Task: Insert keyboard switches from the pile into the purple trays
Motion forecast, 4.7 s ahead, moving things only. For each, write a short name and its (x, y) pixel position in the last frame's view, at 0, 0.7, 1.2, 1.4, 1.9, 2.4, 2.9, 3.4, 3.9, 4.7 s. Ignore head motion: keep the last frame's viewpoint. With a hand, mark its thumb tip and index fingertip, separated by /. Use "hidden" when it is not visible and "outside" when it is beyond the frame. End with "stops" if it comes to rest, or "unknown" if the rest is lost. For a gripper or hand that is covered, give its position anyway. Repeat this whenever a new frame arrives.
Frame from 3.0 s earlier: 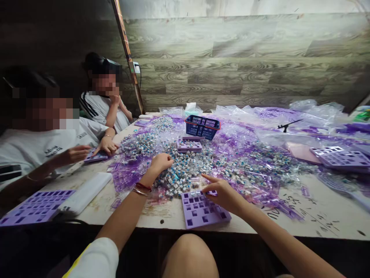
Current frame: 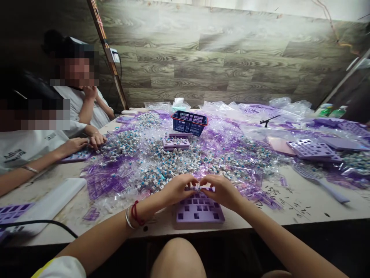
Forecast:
left hand: (194, 192)/(199, 185) (196, 191)/(198, 188) (197, 191)/(197, 191) (197, 191)/(197, 192) (197, 193)/(198, 194) (197, 190)/(197, 191) (181, 173)/(183, 170) (183, 173)/(183, 173) (194, 182)/(195, 184) (196, 186)/(196, 188)
right hand: (205, 189)/(201, 188) (203, 190)/(199, 190) (203, 190)/(199, 193) (203, 190)/(199, 195) (203, 190)/(200, 197) (202, 190)/(199, 195) (202, 173)/(196, 170) (190, 167)/(184, 167) (205, 187)/(204, 187) (206, 191)/(202, 192)

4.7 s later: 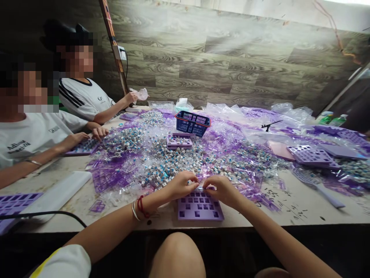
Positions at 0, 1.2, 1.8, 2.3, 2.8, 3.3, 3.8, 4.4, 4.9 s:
purple keyboard tray: (199, 205) (197, 209) (196, 209) (197, 209) (196, 210) (191, 206) stops
small keyboard switch: hidden hidden hidden hidden hidden hidden hidden (201, 173) (204, 192)
left hand: (199, 184)/(198, 187) (201, 195)/(198, 188) (201, 193)/(200, 190) (201, 192)/(201, 193) (201, 193)/(201, 194) (194, 179)/(194, 179) (182, 170)/(186, 169) (188, 171)/(194, 169) (190, 178)/(200, 176)
right hand: (207, 189)/(203, 191) (208, 191)/(203, 190) (206, 191)/(203, 191) (205, 190)/(204, 198) (206, 190)/(206, 198) (201, 188)/(197, 192) (194, 171)/(189, 171) (204, 175)/(198, 175) (210, 197)/(204, 194)

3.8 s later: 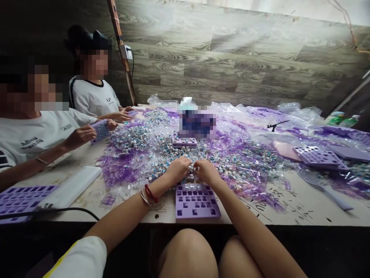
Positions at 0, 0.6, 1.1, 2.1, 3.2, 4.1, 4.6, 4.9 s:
small keyboard switch: hidden (206, 171) (209, 189) (210, 192) hidden hidden hidden hidden
left hand: (187, 168)/(191, 167) (193, 169)/(199, 167) (195, 175)/(204, 173) (203, 181)/(207, 178) (209, 188)/(212, 182) (187, 167)/(197, 165) (192, 172)/(195, 171) (195, 172)/(195, 170)
right hand: (199, 169)/(193, 168) (209, 172)/(204, 172) (214, 194)/(209, 191) (213, 192)/(209, 194) (214, 187)/(212, 185) (213, 161)/(211, 157) (206, 169)/(203, 163) (208, 171)/(204, 167)

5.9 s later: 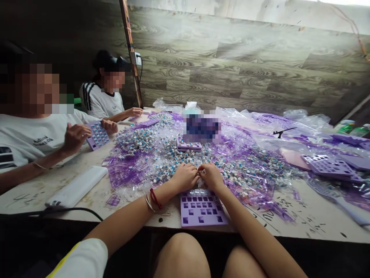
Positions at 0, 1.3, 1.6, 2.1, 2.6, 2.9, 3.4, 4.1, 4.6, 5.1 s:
purple keyboard tray: (202, 209) (194, 214) stops
left hand: (200, 176)/(197, 173) (206, 199)/(205, 197) (201, 188)/(206, 191) (213, 206)/(206, 204) (212, 203)/(206, 204) (212, 206)/(209, 204) (212, 207)/(206, 205) (211, 207)/(209, 202) (209, 208)/(210, 202) (213, 207)/(211, 201)
right hand: (201, 171)/(198, 171) (220, 199)/(215, 195) (219, 202)/(211, 197) (230, 192)/(225, 189) (224, 195)/(218, 192) (225, 195)/(219, 193) (222, 198)/(217, 194) (223, 201)/(216, 199) (221, 204)/(214, 200) (217, 202)/(215, 202)

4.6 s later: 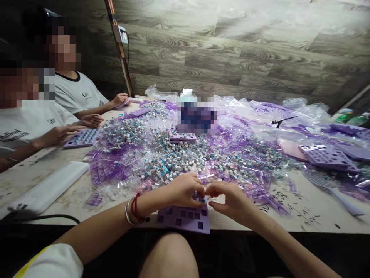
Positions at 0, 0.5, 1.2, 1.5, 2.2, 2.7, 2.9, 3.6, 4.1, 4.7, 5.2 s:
purple keyboard tray: (185, 213) (185, 214) (185, 214) (185, 214) (186, 217) (186, 217) (186, 216) (185, 215) (188, 205) stops
left hand: (202, 205)/(202, 199) (206, 205)/(204, 198) (205, 206)/(203, 201) (204, 206)/(203, 202) (205, 207)/(202, 203) (203, 203)/(202, 204) (203, 204)/(200, 205) (204, 205)/(201, 203) (201, 195)/(201, 193) (183, 164)/(185, 167) (173, 160)/(180, 162)
right hand: (214, 201)/(207, 198) (209, 200)/(207, 201) (204, 201)/(204, 207) (206, 202)/(205, 209) (205, 205)/(205, 207) (204, 205)/(204, 207) (204, 205)/(205, 207) (205, 202)/(203, 206) (209, 191)/(204, 193) (212, 173)/(207, 172) (207, 171)/(201, 170)

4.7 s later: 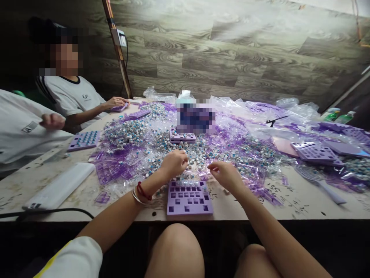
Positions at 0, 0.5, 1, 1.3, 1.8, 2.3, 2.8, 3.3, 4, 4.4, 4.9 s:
small keyboard switch: hidden hidden (204, 164) (210, 179) (209, 189) (206, 188) (206, 187) (205, 190) (206, 190) (205, 191) hidden
left hand: (185, 162)/(186, 165) (174, 159)/(181, 161) (174, 164)/(178, 165) (197, 168)/(198, 167) (200, 186)/(203, 188) (201, 190)/(200, 190) (200, 191)/(199, 190) (202, 195)/(201, 194) (202, 194)/(202, 194) (201, 190)/(203, 192) (199, 187)/(207, 186)
right hand: (212, 170)/(207, 169) (207, 169)/(201, 168) (209, 168)/(202, 165) (214, 181)/(213, 180) (217, 194)/(212, 193) (211, 190)/(207, 189) (211, 189)/(204, 187) (210, 193)/(205, 192) stops

